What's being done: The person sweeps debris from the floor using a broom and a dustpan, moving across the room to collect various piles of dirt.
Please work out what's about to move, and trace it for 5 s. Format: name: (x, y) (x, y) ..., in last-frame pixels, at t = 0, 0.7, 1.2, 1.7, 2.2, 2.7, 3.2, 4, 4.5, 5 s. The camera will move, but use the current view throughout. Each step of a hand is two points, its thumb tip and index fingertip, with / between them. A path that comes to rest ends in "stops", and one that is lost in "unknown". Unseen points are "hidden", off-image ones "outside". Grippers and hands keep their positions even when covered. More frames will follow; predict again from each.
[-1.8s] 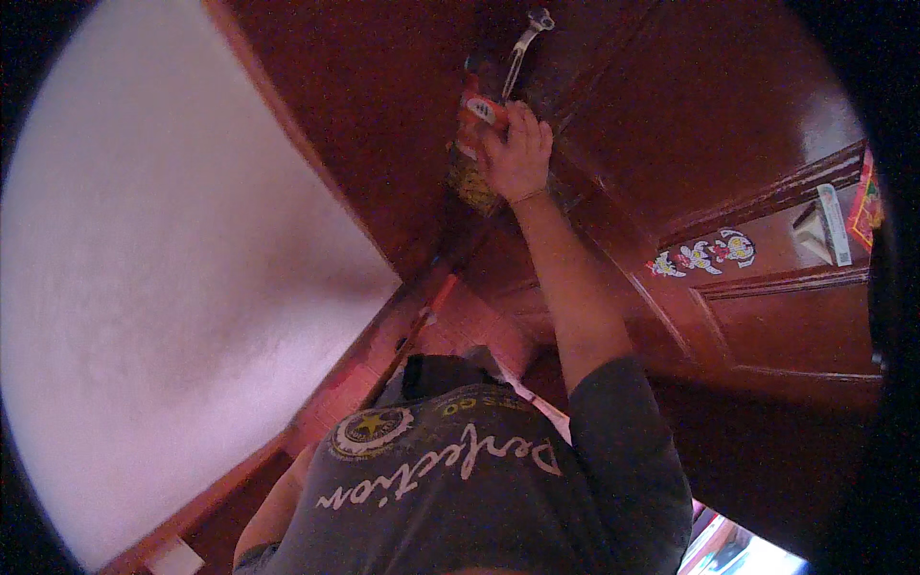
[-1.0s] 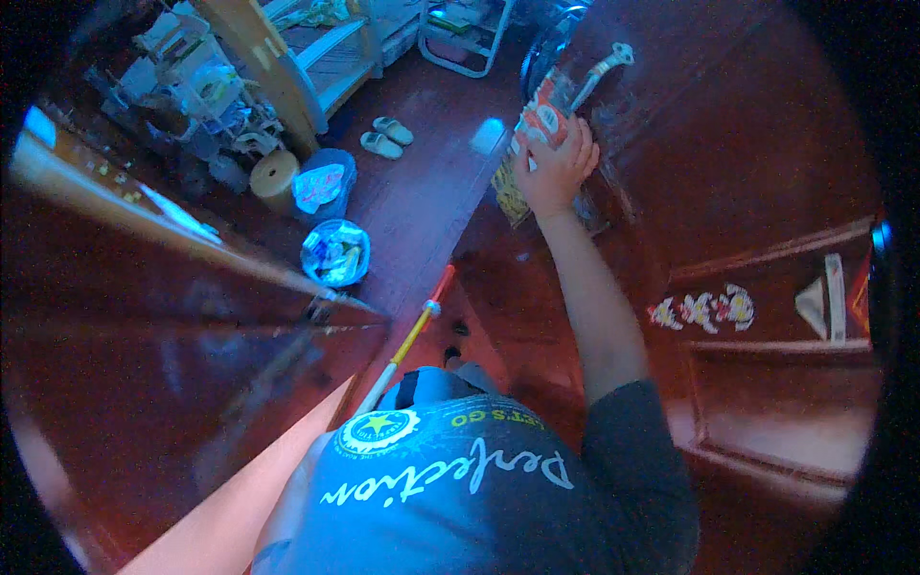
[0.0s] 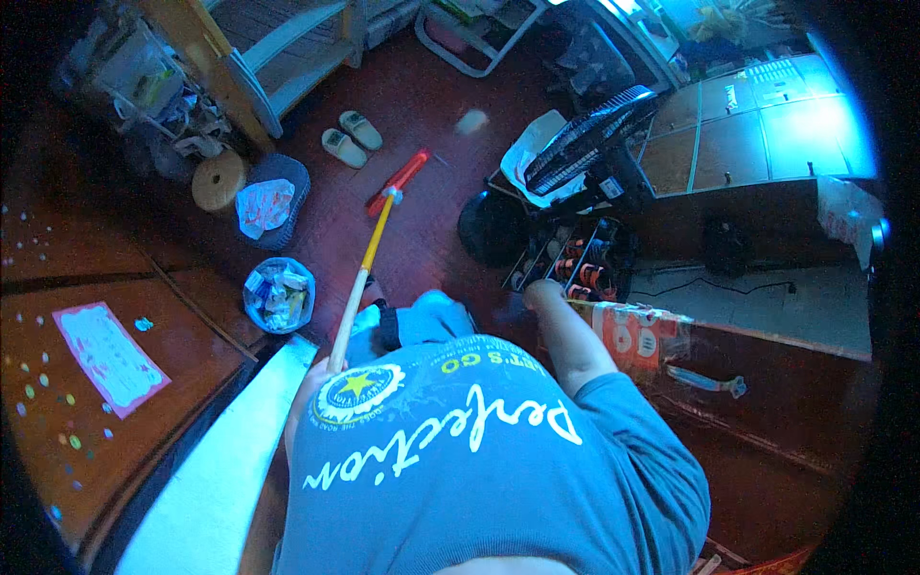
red broom with wooden handle: (368, 262) (392, 115) (437, 67) (469, 100) (510, 99) (447, 61) (458, 26) outside outside outside
left hand: (345, 353)/(348, 348) (321, 143)/(328, 142) (370, 59)/(378, 62) (381, 101)/(399, 106) (458, 127)/(459, 126) (380, 88)/(383, 87) (410, 9)/(411, 19) outside outside outside
right hand: (532, 299)/(535, 294) (481, 312)/(479, 314) (524, 320)/(521, 324) (793, 296)/(802, 283) (793, 262)/(801, 261) (572, 40)/(559, 28) (413, 49)/(412, 48) (597, 48)/(589, 49) (607, 59)/(598, 69) (611, 81)/(608, 94)

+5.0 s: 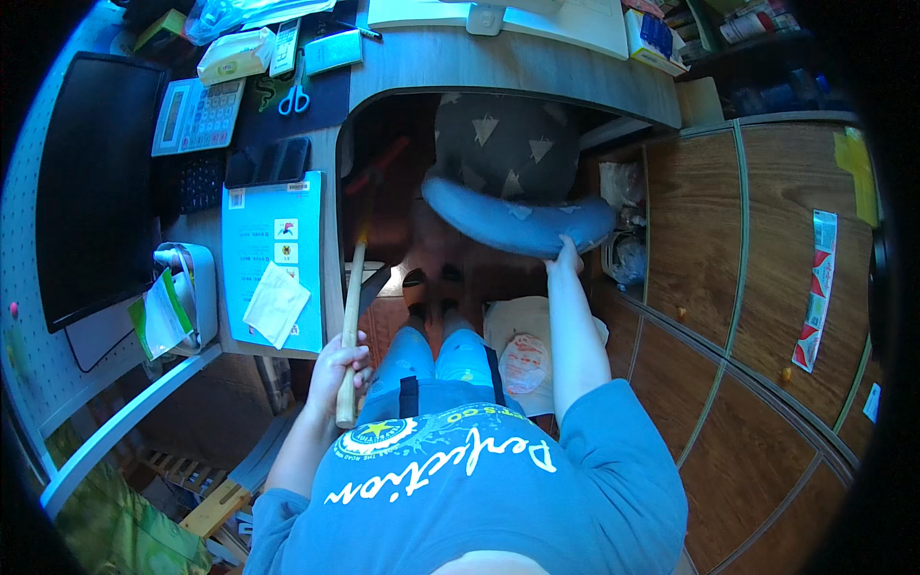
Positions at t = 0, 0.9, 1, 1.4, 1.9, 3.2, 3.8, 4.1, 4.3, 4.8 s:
red broom with wooden handle: (359, 252) (434, 142) (437, 142) (416, 192) (410, 216) (392, 331) (400, 332) (396, 343) (381, 330) (430, 319)
gray desk chair with triangle pattern: (510, 187) (513, 280) (515, 280) (514, 282) (516, 309) stops
left hand: (363, 347)/(362, 335) (443, 173)/(441, 173) (447, 171)/(446, 172) (406, 273)/(401, 273) (402, 292)/(395, 291) (372, 411)/(375, 422) (365, 395)/(375, 409) (369, 418)/(382, 434) (375, 376)/(385, 390) (392, 397)/(403, 412)
right hand: (562, 234)/(567, 244) (557, 350)/(563, 347) (558, 350)/(565, 347) (558, 351)/(561, 347) (549, 384)/(551, 381) (554, 371)/(554, 367) (552, 372)/(552, 368) stops

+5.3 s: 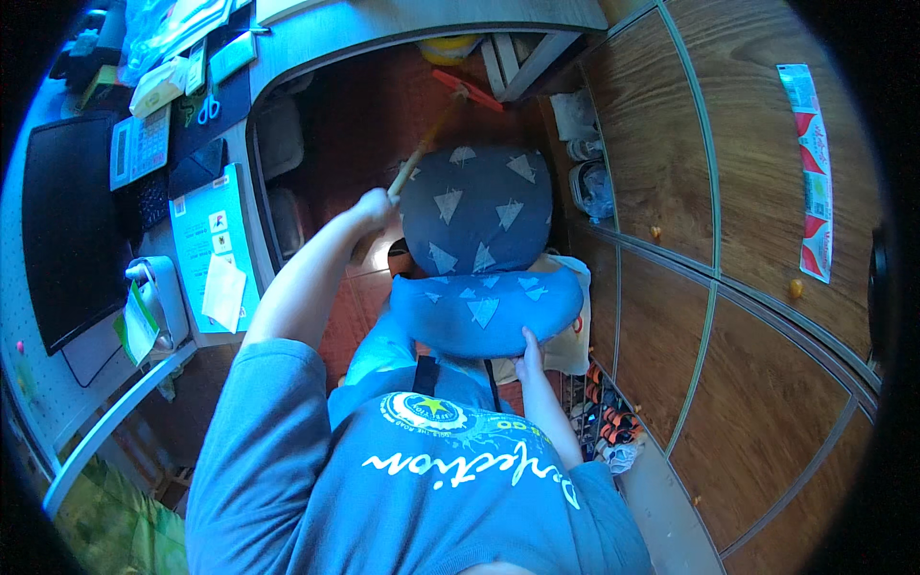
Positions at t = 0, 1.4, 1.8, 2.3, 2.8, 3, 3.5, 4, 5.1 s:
red broom with wooden handle: (413, 161) (385, 171) (354, 225) (332, 233) (339, 310) (332, 328) (352, 160) (341, 265) (331, 341)
gray desk chair with triangle pattern: (482, 262) (480, 270) (480, 276) (482, 265) (484, 215) (483, 207) (494, 230) (493, 233) (493, 195)
left hand: (402, 202)/(391, 217) (333, 224)/(321, 236) (320, 285)/(307, 294) (328, 301)/(323, 311) (339, 385)/(337, 392) (338, 407)/(350, 418) (356, 208)/(354, 218) (338, 337)/(329, 339) (328, 425)/(318, 429)
right hand: (526, 329)/(532, 324) (517, 339)/(521, 334) (520, 340)/(522, 336) (525, 326)/(526, 324) (563, 246)/(569, 248) (564, 231)/(570, 235) (552, 281)/(558, 282) (547, 290)/(552, 288) (565, 233)/(571, 233)

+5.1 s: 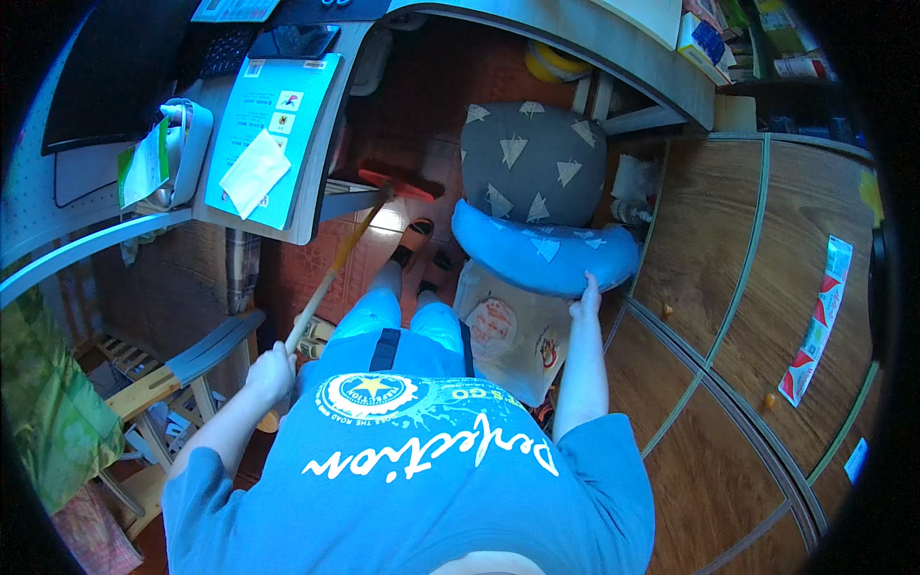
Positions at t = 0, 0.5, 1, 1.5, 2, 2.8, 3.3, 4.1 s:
red broom with wooden handle: (332, 275) (351, 296) (352, 302) (357, 308) (372, 215) (452, 309) (480, 264) (511, 241)
gray desk chair with triangle pattern: (538, 208) (511, 162) (457, 103) (456, 81) (444, 79) stops
left hand: (295, 357)/(282, 357) (314, 396)/(300, 399) (310, 398)/(301, 402) (309, 406)/(301, 410) (338, 317)/(335, 292) (407, 409)/(426, 397) (430, 323)/(427, 321) (442, 321)/(431, 329)
right hand: (585, 271)/(586, 274) (538, 224)/(540, 228) (466, 134)/(474, 140) (467, 90)/(463, 99) (333, 272)/(347, 266) (421, 293)/(432, 303) (432, 249)/(444, 256) (458, 237)/(465, 242)

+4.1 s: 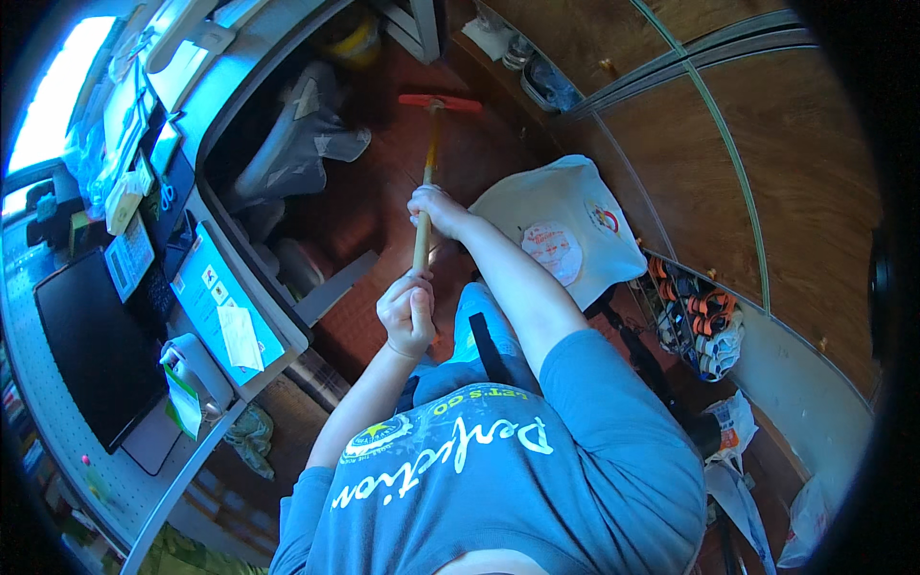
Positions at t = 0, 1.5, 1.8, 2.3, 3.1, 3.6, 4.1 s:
red broom with wooden handle: (428, 180) (381, 348) (358, 403) (395, 383) (415, 421) (402, 502) (401, 480)
left hand: (421, 294)/(428, 310) (321, 445)/(335, 451) (313, 511)/(319, 508) (362, 485)/(376, 487) (419, 531)/(432, 531) (382, 548)/(396, 547) (388, 543)/(397, 539)
right hand: (412, 222)/(421, 219) (366, 343)/(370, 340) (347, 407)/(343, 404) (395, 383)/(388, 381) (427, 437)/(424, 436) (440, 442)/(424, 426) (406, 479)/(400, 476)

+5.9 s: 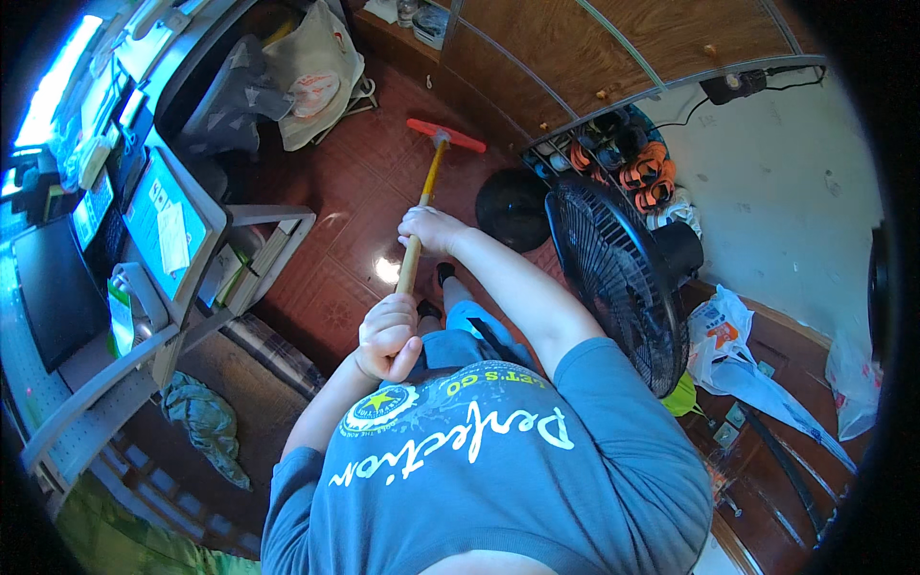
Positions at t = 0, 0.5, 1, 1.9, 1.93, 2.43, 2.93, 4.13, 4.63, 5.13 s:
red broom with wooden handle: (424, 201) (447, 191) (427, 170) (415, 140) (416, 137) (396, 199) (429, 196) (343, 293) (402, 167) (366, 265)
left hand: (419, 340)/(411, 343) (440, 279)/(436, 288) (407, 273)/(400, 282) (375, 193)/(371, 205) (375, 187)/(372, 205) (339, 280)/(345, 307) (383, 261)/(389, 289) (315, 426)/(336, 438) (396, 227)/(397, 246) (304, 389)/(325, 409)
right hand: (402, 240)/(412, 240) (428, 230)/(433, 230) (402, 216)/(402, 218) (392, 184)/(398, 181) (394, 183)/(400, 180) (374, 253)/(374, 243) (412, 231)/(412, 229) (359, 340)/(360, 337) (412, 196)/(412, 194) (366, 317)/(370, 312)

